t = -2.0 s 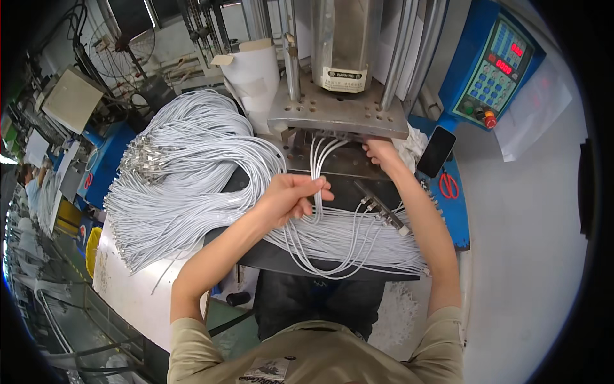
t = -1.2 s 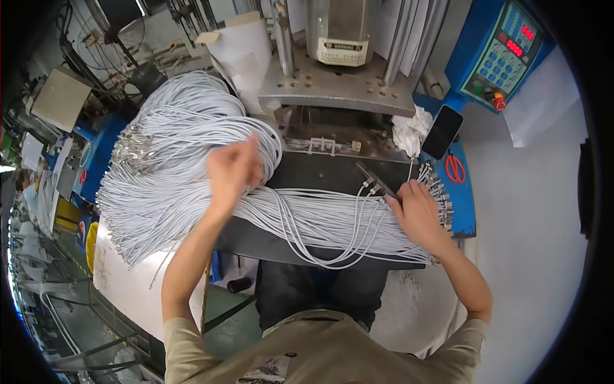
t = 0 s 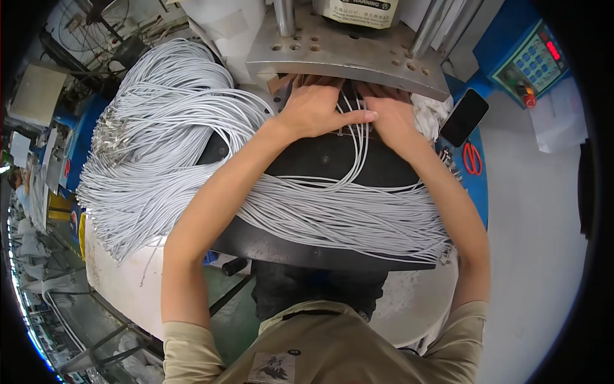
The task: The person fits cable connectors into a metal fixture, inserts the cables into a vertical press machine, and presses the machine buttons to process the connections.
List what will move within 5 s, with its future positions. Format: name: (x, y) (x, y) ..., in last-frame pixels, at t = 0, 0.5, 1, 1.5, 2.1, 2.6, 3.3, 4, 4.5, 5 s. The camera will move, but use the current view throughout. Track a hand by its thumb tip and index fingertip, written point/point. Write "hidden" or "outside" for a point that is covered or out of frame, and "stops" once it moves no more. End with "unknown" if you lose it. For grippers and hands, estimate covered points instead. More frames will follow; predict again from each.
small bunch of white cables: (360, 154) (360, 158) (360, 158) (360, 158) (360, 158) (360, 158) (360, 158) (360, 158) (342, 149) (278, 125)
left hand: (370, 120)/(348, 67) (337, 280)/(351, 251) (254, 246)/(266, 267) (259, 252)/(272, 272) (147, 358)/(178, 335) (261, 380)/(300, 356) outside (469, 368)/(466, 333) (381, 271)/(402, 263) (292, 176)/(294, 168)
right hand: (368, 98)/(364, 79) (364, 223)/(361, 182) (394, 262)/(386, 230) (399, 264)/(389, 232) (398, 261)/(388, 231) (396, 258)/(389, 228) (398, 262)/(390, 229) (393, 263)/(390, 230) (351, 149)/(340, 147) (368, 185)/(364, 179)

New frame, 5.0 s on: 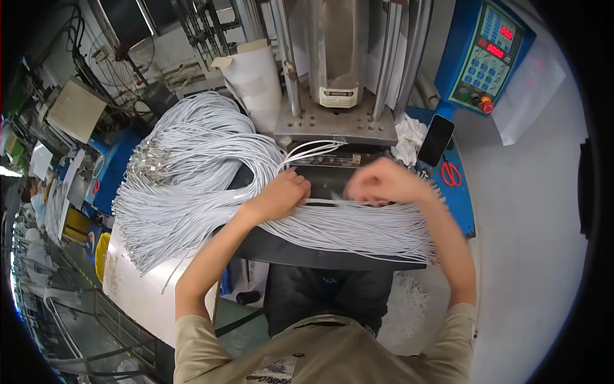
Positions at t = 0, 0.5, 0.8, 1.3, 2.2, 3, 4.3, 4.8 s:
metal bar fixture: (328, 159) (328, 159) (328, 159) (328, 159) (374, 192) (353, 204) (342, 209) (349, 213)
small bunch of white cables: (291, 161) (293, 159) (294, 159) (355, 177) stops
small bunch of white cables: (321, 202) (321, 198) (348, 205) (348, 277) (315, 274) (322, 277) (324, 284) (332, 284)
left hand: (301, 201)/(303, 195) (315, 204)/(301, 201) (312, 214)/(289, 207) (381, 261)/(374, 267) (340, 238)/(341, 240) (342, 238)/(344, 237) (333, 228)/(338, 235) (336, 224)/(342, 233)
right hand: (356, 198)/(353, 196) (326, 214)/(328, 203) (396, 222)/(413, 207) (379, 207)/(384, 198) (370, 209)/(372, 206) (354, 203)/(352, 217) (341, 237)/(344, 212) (351, 229)/(356, 225)

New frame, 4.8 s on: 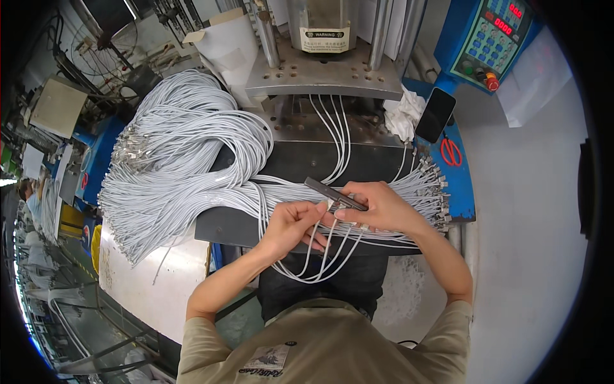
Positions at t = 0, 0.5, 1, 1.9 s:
metal bar fixture: (336, 195) (372, 176) (372, 176) (370, 169)
small bunch of white cables: (342, 154) (334, 146) (301, 145) (245, 143)
small bunch of white cables: (321, 271) (334, 247) (334, 247) (340, 245)
left hand: (322, 207)/(329, 216) (332, 136)/(331, 134) (305, 139)/(311, 146) (287, 139)/(287, 166)
right hand: (339, 213)/(344, 207) (354, 108)/(356, 96) (342, 86)/(341, 96) (381, 178)/(390, 173)

